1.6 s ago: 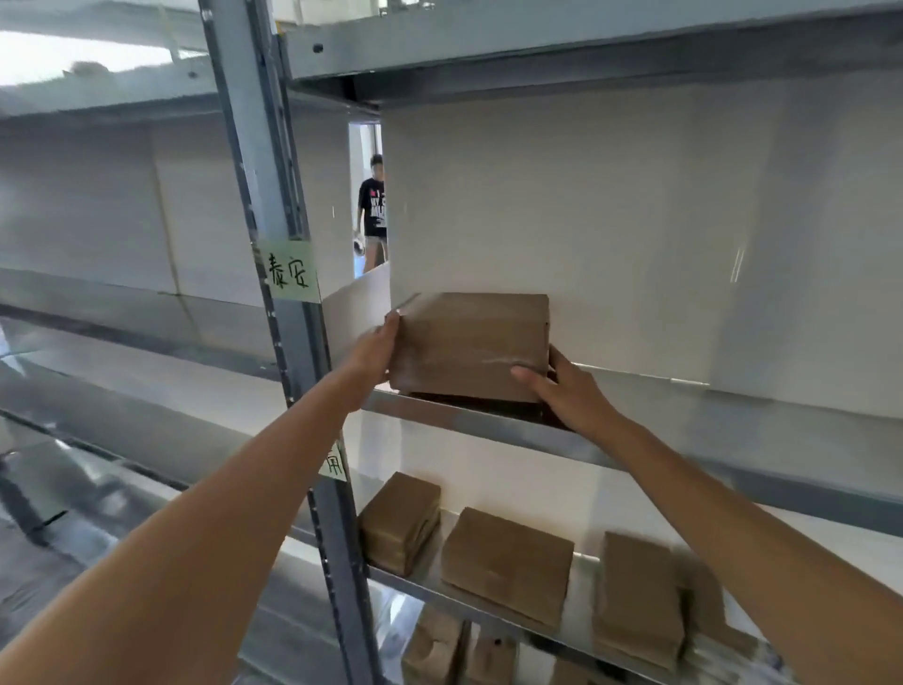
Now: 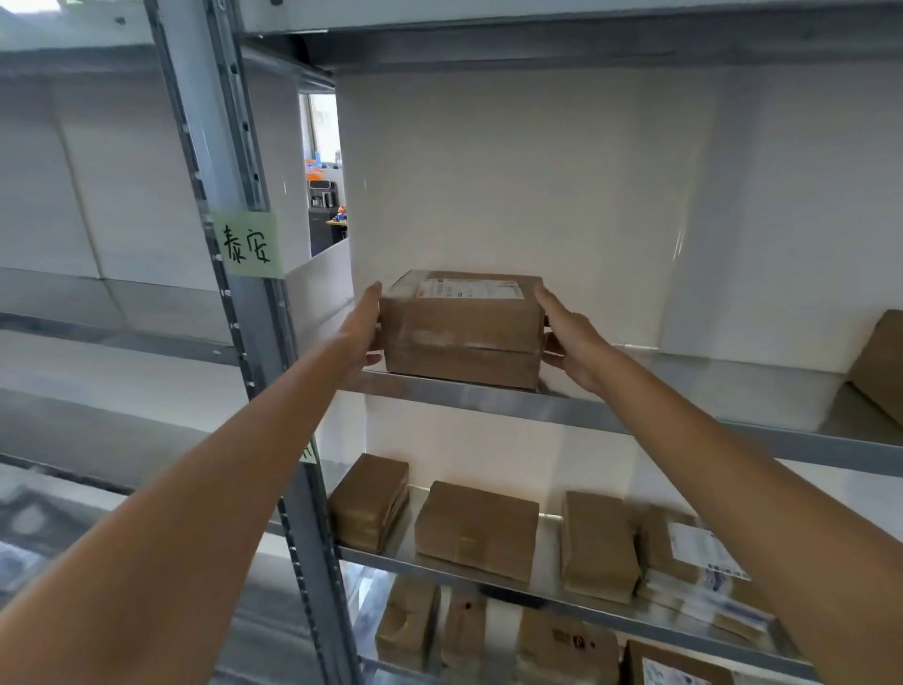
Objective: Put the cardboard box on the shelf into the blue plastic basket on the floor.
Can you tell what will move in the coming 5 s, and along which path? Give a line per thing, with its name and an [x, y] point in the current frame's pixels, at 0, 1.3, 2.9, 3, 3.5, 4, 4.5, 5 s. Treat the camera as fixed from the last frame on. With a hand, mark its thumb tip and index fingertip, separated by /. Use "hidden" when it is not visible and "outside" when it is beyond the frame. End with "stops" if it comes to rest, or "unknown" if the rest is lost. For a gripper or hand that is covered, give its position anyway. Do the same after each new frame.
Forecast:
long cardboard box with white 超期 note: [477, 528] [477, 528] [477, 528] [477, 528] [479, 526] [493, 513] [487, 503] [496, 488]
left hand: [377, 283]/[393, 311] [359, 456]/[346, 465] [347, 448]/[370, 477] [347, 453]/[374, 482] [436, 465]/[434, 464] [424, 472]/[427, 488] [412, 466]/[419, 475] [449, 479]/[435, 470]
right hand: [532, 284]/[521, 317] [394, 485]/[387, 488] [408, 470]/[380, 477] [404, 470]/[376, 478] [525, 492]/[514, 508] [549, 496]/[545, 514] [548, 487]/[531, 500] [537, 439]/[539, 434]

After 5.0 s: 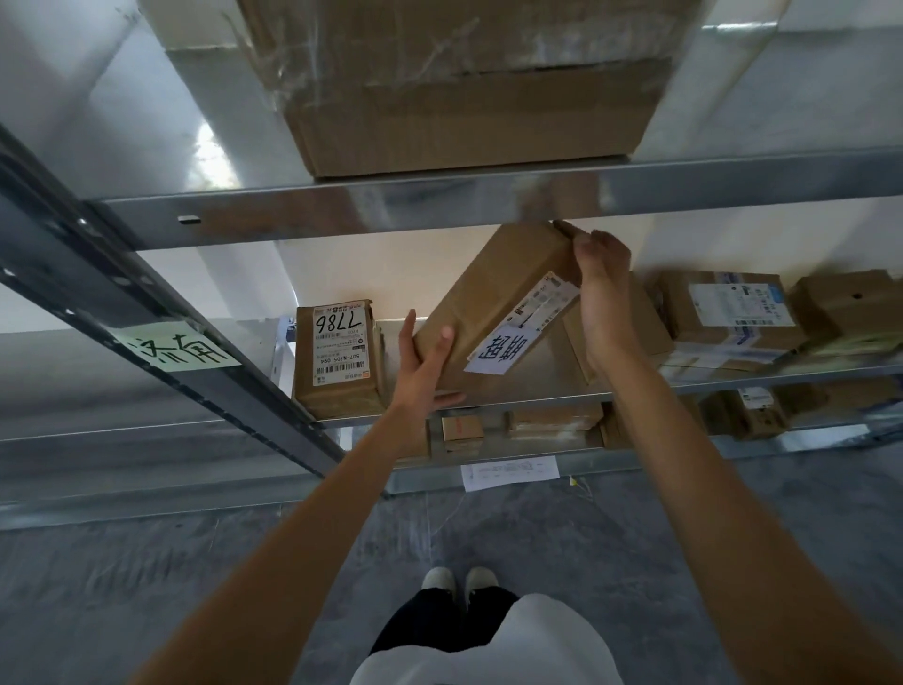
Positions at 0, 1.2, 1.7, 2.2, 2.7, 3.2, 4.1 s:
long cardboard box with white 超期 note: [502, 311] [509, 361] [747, 442] outside outside outside outside
left hand: [451, 325]/[416, 310] [458, 307]/[491, 320] [723, 378]/[721, 398] outside outside outside outside
right hand: [573, 238]/[566, 228] [558, 326]/[567, 317] [825, 461]/[828, 447] outside outside outside outside

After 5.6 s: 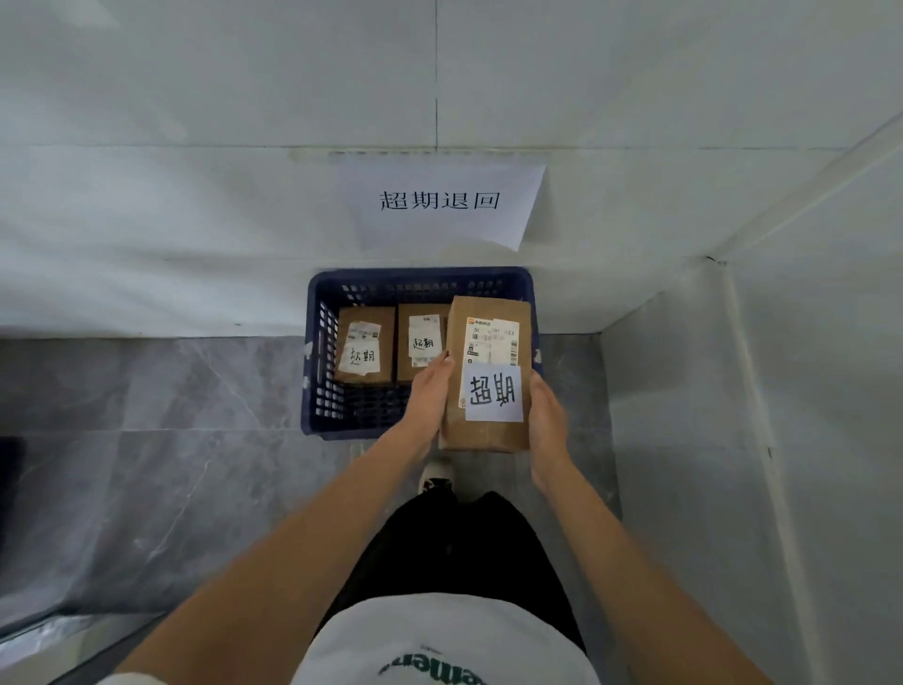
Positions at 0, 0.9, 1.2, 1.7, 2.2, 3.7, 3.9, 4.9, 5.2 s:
long cardboard box with white 超期 note: [488, 373] [479, 347] [481, 347] [479, 335] [479, 335] hidden hidden hidden hidden
left hand: [453, 363]/[463, 361] [467, 344]/[468, 351] [470, 347]/[470, 351] [468, 341]/[451, 330] [368, 408]/[341, 381] unknown
right hand: [530, 378]/[508, 377] [502, 337]/[482, 349] [500, 336]/[484, 347] [495, 320]/[481, 338] [382, 371]/[384, 337] outside unknown

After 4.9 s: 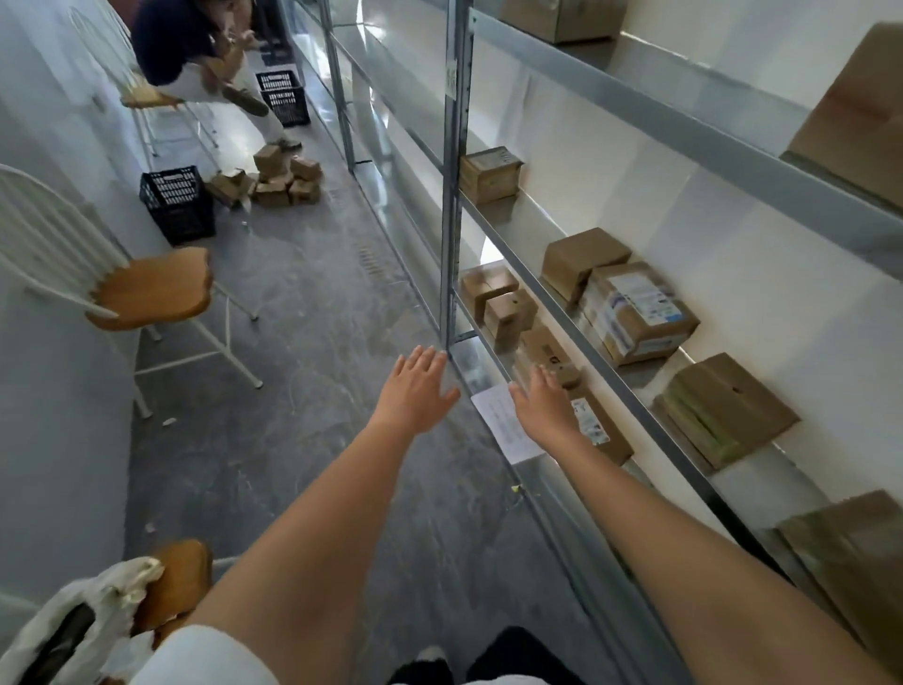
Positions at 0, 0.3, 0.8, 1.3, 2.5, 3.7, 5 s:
small cardboard box marked 3644: [583, 263] [583, 263] [583, 263] [556, 241] [551, 223] [550, 234] [550, 234]
cardboard box with blue-striped tape: [638, 312] [638, 312] [638, 312] [638, 312] [638, 312] [638, 312] [612, 328]
left hand: [457, 381]/[442, 344] [481, 288]/[473, 261] [559, 224]/[551, 222] [540, 220]/[544, 236] [539, 193]/[544, 215] [565, 177]/[579, 172] [601, 240]/[600, 254]
right hand: [513, 380]/[536, 363] [540, 288]/[560, 285] [590, 232]/[619, 243] [554, 226]/[580, 236] [574, 216]/[555, 225] [617, 239]/[628, 252] [644, 299]/[635, 308]

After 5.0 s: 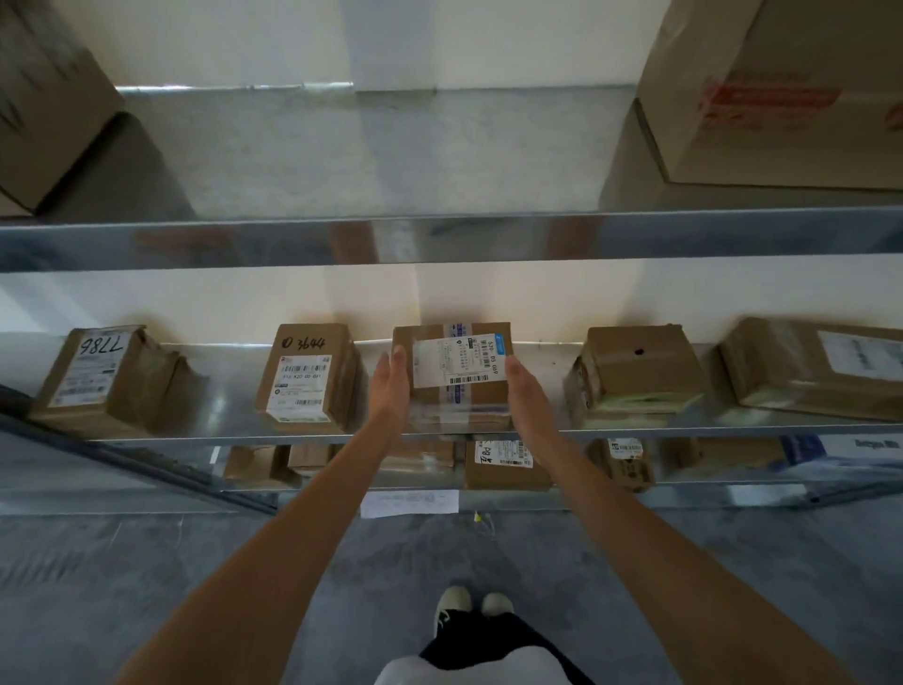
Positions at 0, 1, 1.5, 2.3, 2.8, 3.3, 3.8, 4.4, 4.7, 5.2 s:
small cardboard box with pink 超期 note: [639, 369] [649, 370] [661, 373] [646, 360] [713, 377] outside outside outside outside outside
left hand: [399, 344]/[397, 346] [603, 358]/[616, 371] [610, 354]/[627, 368] [617, 353]/[604, 349] [691, 357]/[687, 352] outside outside outside outside outside
right hand: [509, 358]/[493, 362] [719, 346]/[689, 360] [744, 331]/[705, 362] [742, 343]/[693, 354] [833, 385]/[777, 376] outside outside outside outside outside

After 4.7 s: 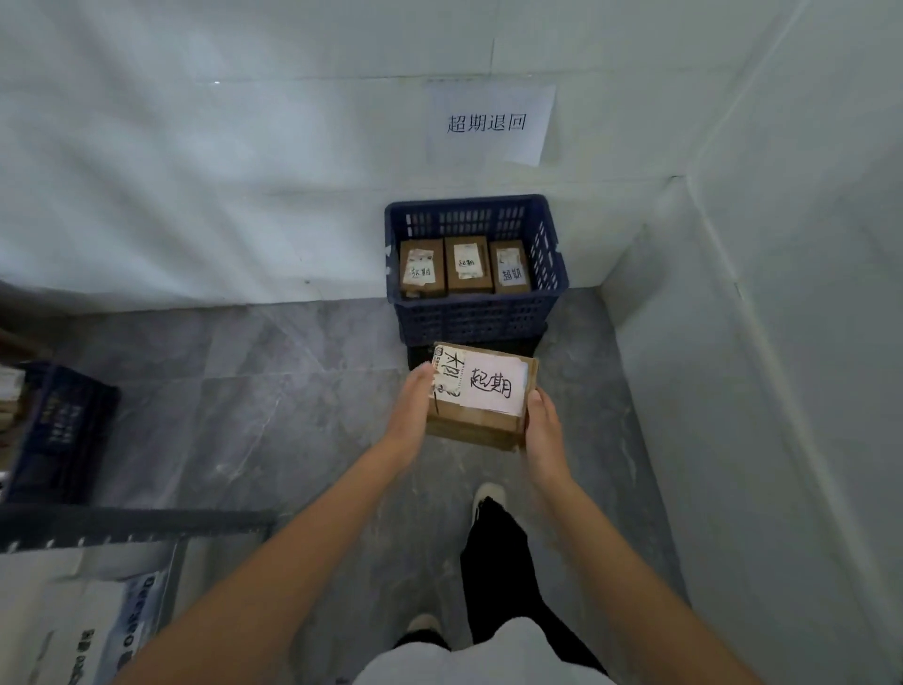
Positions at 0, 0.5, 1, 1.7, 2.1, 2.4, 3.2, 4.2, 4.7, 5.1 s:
small cardboard box with pink 超期 note: [481, 393] [510, 286] [515, 262] [504, 269] [506, 261] [506, 261] [506, 261] hidden hidden hidden
left hand: [430, 369]/[459, 376] [486, 236]/[499, 242] [497, 216]/[506, 227] [498, 236]/[500, 247] [497, 224]/[481, 229] [505, 186]/[492, 188] [339, 283]/[288, 295] outside unknown
right hand: [531, 393]/[524, 385] [551, 246]/[547, 264] [541, 216]/[538, 239] [525, 241]/[516, 247] [520, 230]/[517, 258] [513, 189]/[521, 190] [348, 259]/[322, 251] outside outside outside

